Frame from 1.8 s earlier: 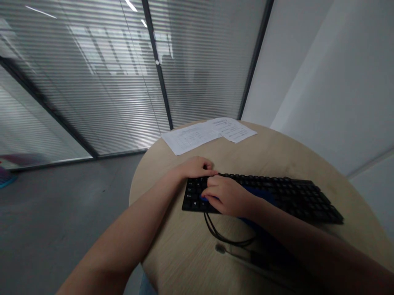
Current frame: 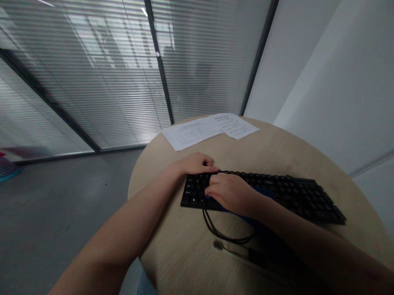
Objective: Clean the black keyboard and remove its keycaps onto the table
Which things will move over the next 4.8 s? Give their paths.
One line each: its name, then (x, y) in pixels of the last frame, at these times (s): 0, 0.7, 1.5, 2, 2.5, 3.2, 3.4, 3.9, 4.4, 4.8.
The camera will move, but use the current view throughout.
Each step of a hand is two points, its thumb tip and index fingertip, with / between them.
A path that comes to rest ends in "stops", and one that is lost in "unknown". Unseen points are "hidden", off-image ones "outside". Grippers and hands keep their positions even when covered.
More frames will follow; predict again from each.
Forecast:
blue cleaning cloth: (262, 225) (262, 223) (267, 224) (265, 224) (264, 229) (267, 225) (264, 228) (267, 229) (270, 226) (270, 229)
right hand: (210, 194)/(209, 198) (216, 193)/(214, 195) (221, 187)/(222, 193) (221, 195)/(222, 200) (220, 195)/(222, 199) (223, 195)/(224, 199) (220, 192)/(224, 196) (223, 192)/(225, 197) (229, 193)/(230, 199) (226, 191)/(229, 196)

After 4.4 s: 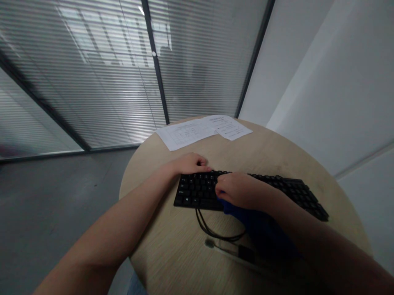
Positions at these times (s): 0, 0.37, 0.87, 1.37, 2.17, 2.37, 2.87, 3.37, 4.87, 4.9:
blue cleaning cloth: (260, 225) (260, 227) (263, 226) (269, 231) (279, 241) (281, 243) (274, 243) (278, 245) (283, 243) (283, 243)
left hand: (211, 170)/(200, 172) (211, 170)/(200, 172) (210, 170)/(199, 171) (211, 170)/(200, 171) (218, 172)/(210, 173) (223, 176)/(217, 174) (222, 176)/(215, 176) (221, 174)/(213, 175) (218, 169)/(212, 170) (217, 169)/(212, 170)

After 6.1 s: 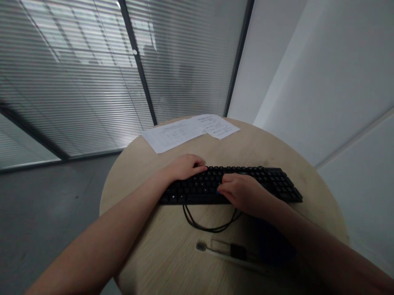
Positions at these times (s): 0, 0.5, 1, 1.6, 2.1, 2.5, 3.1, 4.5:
blue cleaning cloth: (272, 238) (274, 237) (273, 238) (276, 232) (277, 233) (275, 233) (276, 233) (278, 224)
right hand: (222, 192)/(223, 197) (229, 186)/(227, 190) (226, 190)/(226, 195) (235, 190)/(231, 195) (236, 191)/(232, 197) (236, 191)/(232, 198) (235, 190)/(233, 197) (248, 178)/(245, 180)

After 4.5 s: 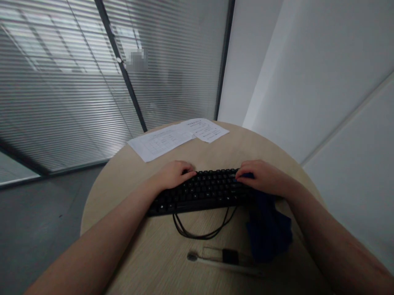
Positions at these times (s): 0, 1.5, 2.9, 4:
right hand: (237, 181)/(234, 183) (251, 181)/(247, 185) (269, 179)/(266, 182) (270, 187)/(267, 190)

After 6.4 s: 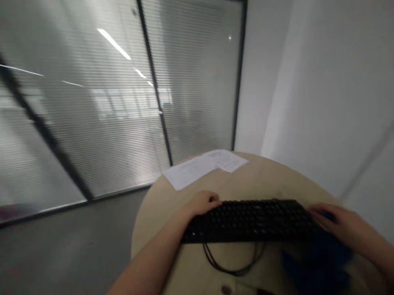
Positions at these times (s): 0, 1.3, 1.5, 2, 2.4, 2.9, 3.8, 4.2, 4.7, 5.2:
blue cleaning cloth: hidden (319, 271) (318, 271) (322, 274) (325, 277) (325, 278) (326, 283) (324, 282) stops

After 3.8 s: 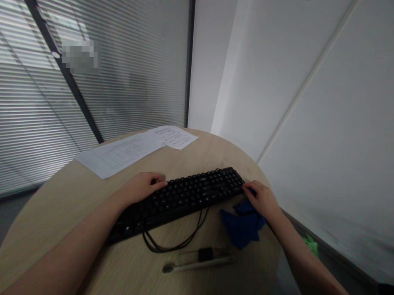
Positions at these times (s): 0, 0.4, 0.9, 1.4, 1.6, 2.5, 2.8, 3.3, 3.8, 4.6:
blue cleaning cloth: (243, 224) (242, 225) (241, 225) (241, 225) (242, 225) (242, 228) (241, 229) stops
right hand: (245, 189)/(242, 190) (242, 189)/(238, 190) (240, 190)/(237, 191) (241, 190)/(239, 191) (237, 188)/(234, 190) (234, 194)/(232, 196) (229, 193)/(226, 195) (229, 194)/(226, 196) (226, 195)/(222, 198) (218, 196)/(215, 200)

